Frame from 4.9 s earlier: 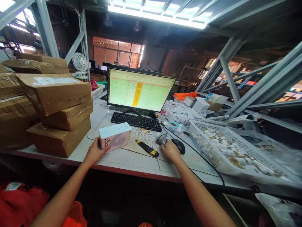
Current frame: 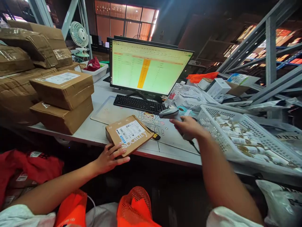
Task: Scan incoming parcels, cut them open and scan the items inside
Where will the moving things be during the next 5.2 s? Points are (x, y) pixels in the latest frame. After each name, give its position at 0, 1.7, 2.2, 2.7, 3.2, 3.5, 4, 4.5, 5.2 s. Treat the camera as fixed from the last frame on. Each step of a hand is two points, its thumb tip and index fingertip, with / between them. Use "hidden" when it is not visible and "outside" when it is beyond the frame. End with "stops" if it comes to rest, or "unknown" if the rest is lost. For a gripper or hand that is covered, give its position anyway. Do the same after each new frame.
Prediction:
brown cardboard parcel with blue-white label: (129, 134) (118, 115) (119, 114) (122, 124) (123, 122) (111, 112) (114, 116) (114, 113) (113, 122)
gray handheld barcode scanner: (173, 115) hidden (164, 124) stops
yellow and black utility knife: (154, 135) (154, 135) (148, 130) (154, 119) (159, 130) (158, 128) (131, 116) (149, 116) hidden
left hand: (120, 156)/(128, 159) (112, 126)/(101, 111) (113, 126)/(101, 110) (112, 132)/(111, 120) (114, 131)/(109, 115) (110, 120)/(107, 101) (114, 123)/(117, 105) (109, 119)/(96, 99) (102, 127)/(94, 111)
right hand: (169, 121)/(173, 126) (154, 113)/(154, 109) (142, 129)/(142, 125) (146, 112)/(147, 116) (148, 121)/(152, 128) (153, 124)/(149, 115) (131, 118)/(130, 107) (147, 119)/(142, 111) (163, 127)/(158, 126)

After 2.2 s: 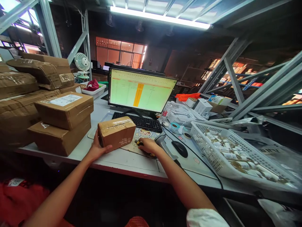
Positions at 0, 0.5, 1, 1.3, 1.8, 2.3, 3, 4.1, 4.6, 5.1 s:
brown cardboard parcel with blue-white label: (117, 132) (120, 142) (121, 141) (110, 132) (113, 135) (113, 132) (111, 140) (110, 139) (109, 141) (110, 143)
yellow and black utility knife: (145, 148) (151, 138) (157, 150) (155, 148) (130, 135) (147, 136) hidden (156, 156) stops
left hand: (111, 145)/(99, 128) (110, 152)/(109, 139) (112, 151)/(107, 134) (109, 139)/(107, 121) (113, 142)/(116, 124) (108, 138)/(97, 119) (100, 147)/(93, 129) (116, 123)/(115, 124) (115, 123)/(111, 125) (117, 124)/(114, 124)
right hand: (139, 147)/(139, 143) (142, 130)/(144, 135) (145, 140)/(149, 147) (151, 142)/(146, 134) (130, 137)/(128, 126) (145, 138)/(139, 130) (160, 145)/(155, 144) (115, 140)/(114, 136) (115, 135)/(113, 128) (115, 136)/(115, 132)

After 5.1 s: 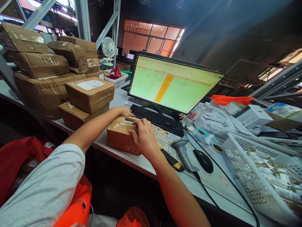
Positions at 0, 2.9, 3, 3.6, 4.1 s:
gray handheld barcode scanner: (184, 154) (184, 154) (184, 154) (185, 146) (171, 137)
right hand: (132, 129)/(132, 125) (215, 178)/(215, 168) (193, 163)/(197, 156) (180, 149)/(183, 150) (169, 141)/(178, 149)

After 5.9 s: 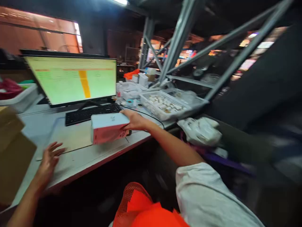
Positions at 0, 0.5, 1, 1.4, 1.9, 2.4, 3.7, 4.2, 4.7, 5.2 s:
brown cardboard parcel with white label: (8, 126) outside outside (49, 150) (76, 137) (83, 133) (80, 134) stops
gray handheld barcode scanner: hidden (126, 120) (126, 120) (122, 119) (110, 132) (116, 124) hidden (120, 117) stops
yellow and black utility knife: (120, 132) (120, 132) (120, 132) (120, 132) (120, 132) (120, 132) (120, 132) (122, 131) (114, 123) (102, 118)

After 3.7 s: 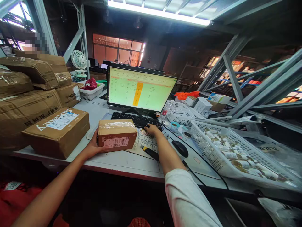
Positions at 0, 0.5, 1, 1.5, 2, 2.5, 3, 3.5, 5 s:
brown cardboard parcel with white label: (117, 135) (117, 135) (115, 135) (116, 135) (116, 132) (108, 131) (110, 130) (120, 135) (119, 140)
yellow and black utility knife: (151, 153) (155, 155) (151, 142) (143, 132) (142, 155) (136, 138) (127, 140) (133, 127) (150, 149)
left hand: (108, 146)/(100, 127) (107, 146)/(100, 127) (106, 147)/(102, 129) (107, 148)/(105, 132) (108, 143)/(98, 124) (110, 141)/(118, 123) (109, 140)/(113, 121) (112, 147)/(104, 124) (114, 141)/(112, 138)
right hand: (146, 127)/(148, 124) (145, 152)/(149, 144) (145, 130)/(144, 136) (135, 123)/(137, 131) (136, 145)/(141, 154) (133, 137)/(130, 129) (128, 143)/(126, 138) (135, 130)/(127, 125) (118, 120)/(124, 122)

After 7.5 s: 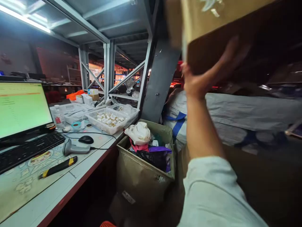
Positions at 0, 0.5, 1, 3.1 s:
right hand: (184, 69)/(225, 47) (141, 102)/(142, 102) (71, 149)/(72, 143) unknown

